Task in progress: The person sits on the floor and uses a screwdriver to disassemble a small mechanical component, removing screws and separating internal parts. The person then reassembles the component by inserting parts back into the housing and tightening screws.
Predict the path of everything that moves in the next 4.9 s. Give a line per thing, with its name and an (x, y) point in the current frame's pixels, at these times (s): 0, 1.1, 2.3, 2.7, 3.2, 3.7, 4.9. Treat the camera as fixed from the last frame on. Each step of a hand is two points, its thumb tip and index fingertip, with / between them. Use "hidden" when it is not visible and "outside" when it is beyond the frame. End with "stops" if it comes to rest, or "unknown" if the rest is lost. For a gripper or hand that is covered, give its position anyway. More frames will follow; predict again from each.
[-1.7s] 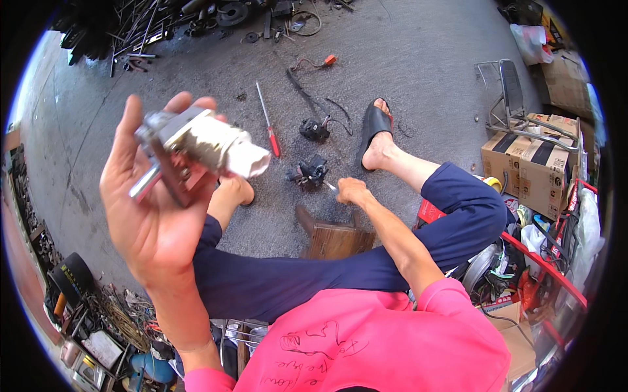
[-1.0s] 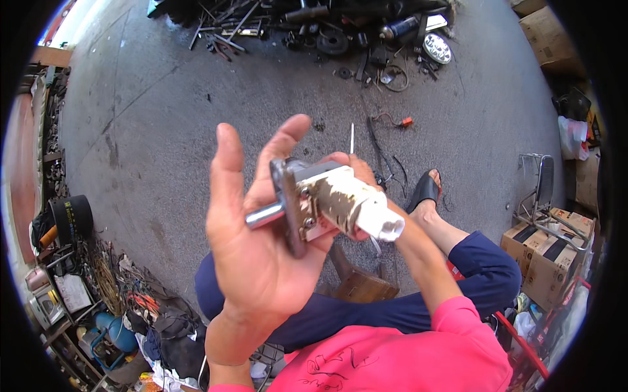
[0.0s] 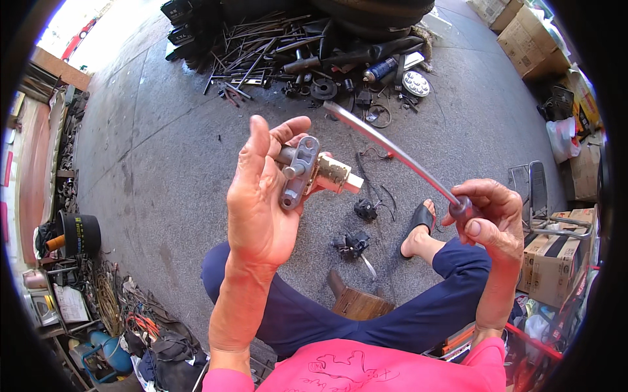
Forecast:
metal valve assembly with white plastic connector: (312, 172) (309, 176) (310, 176) (308, 176) (290, 163) (286, 163) (320, 175)
long screwdriver with red handle: (417, 169) (409, 207) (406, 207) (406, 209) (389, 222) (383, 218) (426, 177)
left hand: (240, 125)/(301, 124) (260, 124)/(299, 129) (267, 129)/(279, 126) (268, 133)/(272, 128) (250, 147)/(250, 108) (253, 138)/(253, 116) (288, 136)/(310, 153)
right hand: (473, 230)/(457, 192) (459, 235)/(451, 210) (454, 236)/(448, 210) (451, 237)/(444, 213) (447, 238)/(427, 244) (433, 250)/(423, 226) (503, 169)/(495, 161)

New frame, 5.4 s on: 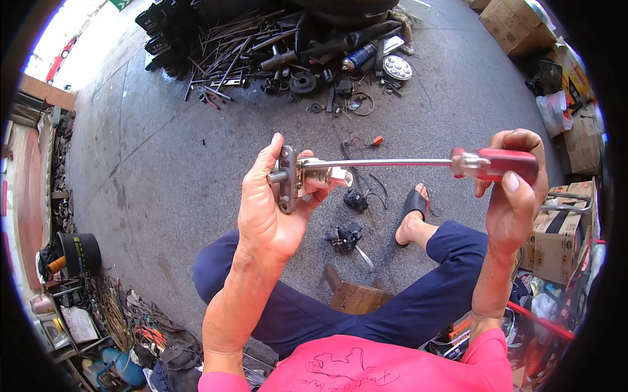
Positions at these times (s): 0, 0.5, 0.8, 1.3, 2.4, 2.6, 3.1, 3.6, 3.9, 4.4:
long screwdriver with red handle: (424, 162) (422, 163) (427, 157) (418, 162) (412, 158) (414, 158) (411, 156) (428, 169) (422, 177) (417, 179)
left hand: (269, 139)/(291, 156) (270, 137)/(295, 154) (270, 136)/(295, 154) (267, 138)/(293, 156) (261, 142)/(284, 155) (260, 141)/(283, 155) (259, 141)/(282, 154) (258, 134)/(286, 145) (258, 135)/(286, 145) (257, 135)/(281, 148)
right hand: (519, 161)/(501, 139) (521, 152)/(502, 141) (524, 145)/(507, 131) (520, 153)/(504, 141) (507, 153)/(498, 130) (515, 154)/(502, 129) (511, 146)/(498, 138) (535, 167)/(526, 156) (531, 170)/(522, 160) (524, 168)/(515, 160)

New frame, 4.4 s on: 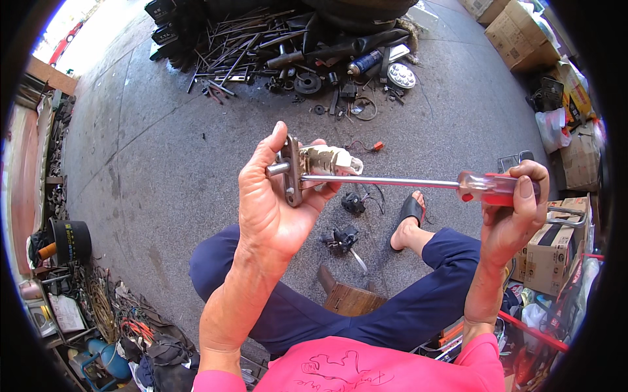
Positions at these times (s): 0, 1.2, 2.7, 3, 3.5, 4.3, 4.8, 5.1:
metal valve assembly with white plastic connector: (309, 165) (300, 160) (290, 164) (300, 164) (293, 161) (300, 160) (312, 149) (329, 160)
long screwdriver with red handle: (424, 182) (422, 184) (416, 197) (431, 200) (456, 198) (425, 189) (466, 133) (471, 142)
left hand: (272, 128)/(294, 143) (250, 129)/(302, 134) (244, 134)/(277, 136) (261, 131)/(282, 138) (258, 135)/(277, 140) (260, 129)/(283, 132) (265, 118)/(324, 130) (283, 122)/(328, 141)
right hand: (525, 177)/(516, 170) (527, 189)/(519, 178) (518, 219)/(517, 195) (492, 212)/(501, 191) (486, 210)/(507, 191) (509, 211)/(529, 179) (582, 106)/(556, 69) (574, 107)/(556, 76)

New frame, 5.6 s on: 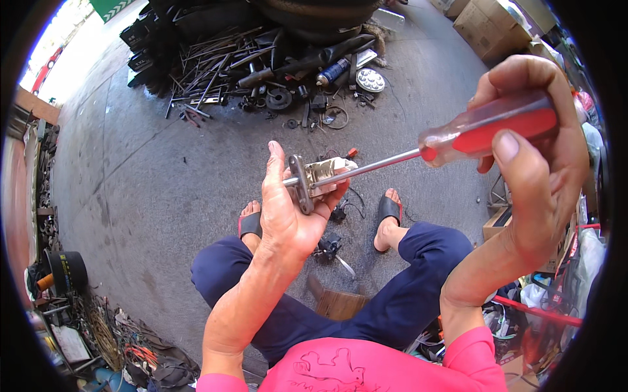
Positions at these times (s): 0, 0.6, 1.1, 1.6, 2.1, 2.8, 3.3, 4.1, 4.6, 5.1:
metal valve assembly with white plastic connector: (316, 177) (311, 177) (301, 178) (297, 178) (299, 179) (295, 177) (293, 175) stops
long screwdriver with red handle: (424, 150) (422, 151) (412, 157) (415, 158) (419, 154) (417, 156) (416, 148) (411, 158) (409, 155) (410, 153)
left hand: (268, 145)/(317, 163) (267, 145)/(319, 160) (261, 147)/(307, 160) (257, 148)/(294, 162) (258, 149)/(296, 163) (253, 149)/(300, 158) (251, 148)/(300, 156) stops
right hand: (498, 101)/(497, 79) (497, 101)/(497, 80) (504, 123)/(495, 78) (521, 127)/(505, 87) (524, 119)/(513, 81) (521, 121)/(511, 86) (523, 116)/(515, 62) (513, 136)/(512, 61) (502, 143)/(511, 81) (500, 133)/(506, 79)

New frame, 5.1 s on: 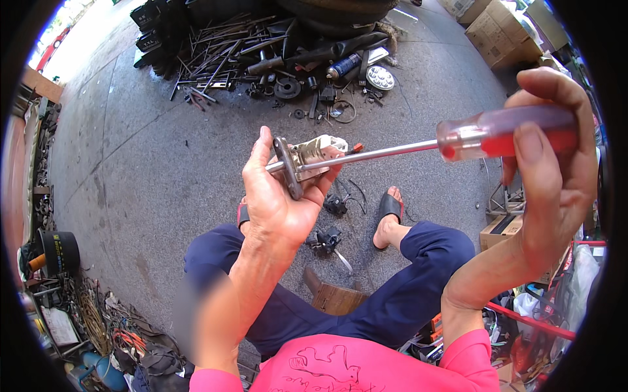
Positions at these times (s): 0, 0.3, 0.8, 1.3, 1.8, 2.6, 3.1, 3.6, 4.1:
long screwdriver with red handle: (437, 143) (438, 143) (450, 124) (445, 123) (444, 122) (439, 128) (445, 139) (438, 136) (441, 136)
left hand: (260, 131)/(313, 141) (261, 131)/(313, 141) (265, 126)/(310, 138) (263, 127)/(296, 140) (268, 123)/(303, 136) (271, 127)/(299, 139) (274, 126)/(306, 141) (274, 127)/(297, 143) (274, 127)/(298, 142)
right hand: (523, 132)/(527, 85) (538, 114)/(527, 78) (576, 124)/(568, 75) (567, 117)/(560, 65) (554, 115)/(547, 65) (550, 115)/(542, 74) (550, 139)/(546, 78) (539, 118)/(531, 84) (552, 119)/(542, 79)

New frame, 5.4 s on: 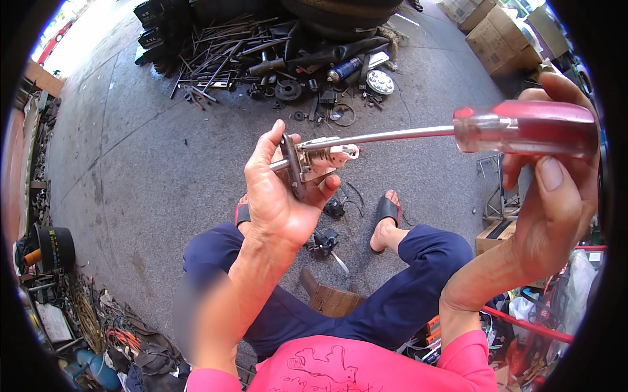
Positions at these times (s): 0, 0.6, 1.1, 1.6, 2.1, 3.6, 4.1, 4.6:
metal valve assembly with white plastic connector: (310, 162) (308, 163) (327, 161) (318, 157) (321, 159) (326, 161) stops
long screwdriver with red handle: (446, 130) (440, 135) (523, 192) (377, 172) (378, 165) (371, 171) stops
left hand: (275, 124)/(297, 139) (273, 125)/(294, 139) (284, 121)/(303, 120) (292, 120)/(289, 109) (295, 121)/(299, 112) (290, 121)/(312, 120) (291, 122)/(324, 126) (288, 121)/(324, 126)
right hand: (551, 131)/(544, 77) (542, 114)/(531, 78) (599, 160)/(589, 127) (354, 160)/(357, 144) (355, 162)/(357, 152) (354, 163)/(361, 157) (357, 166)/(365, 158) (357, 164)/(369, 160)

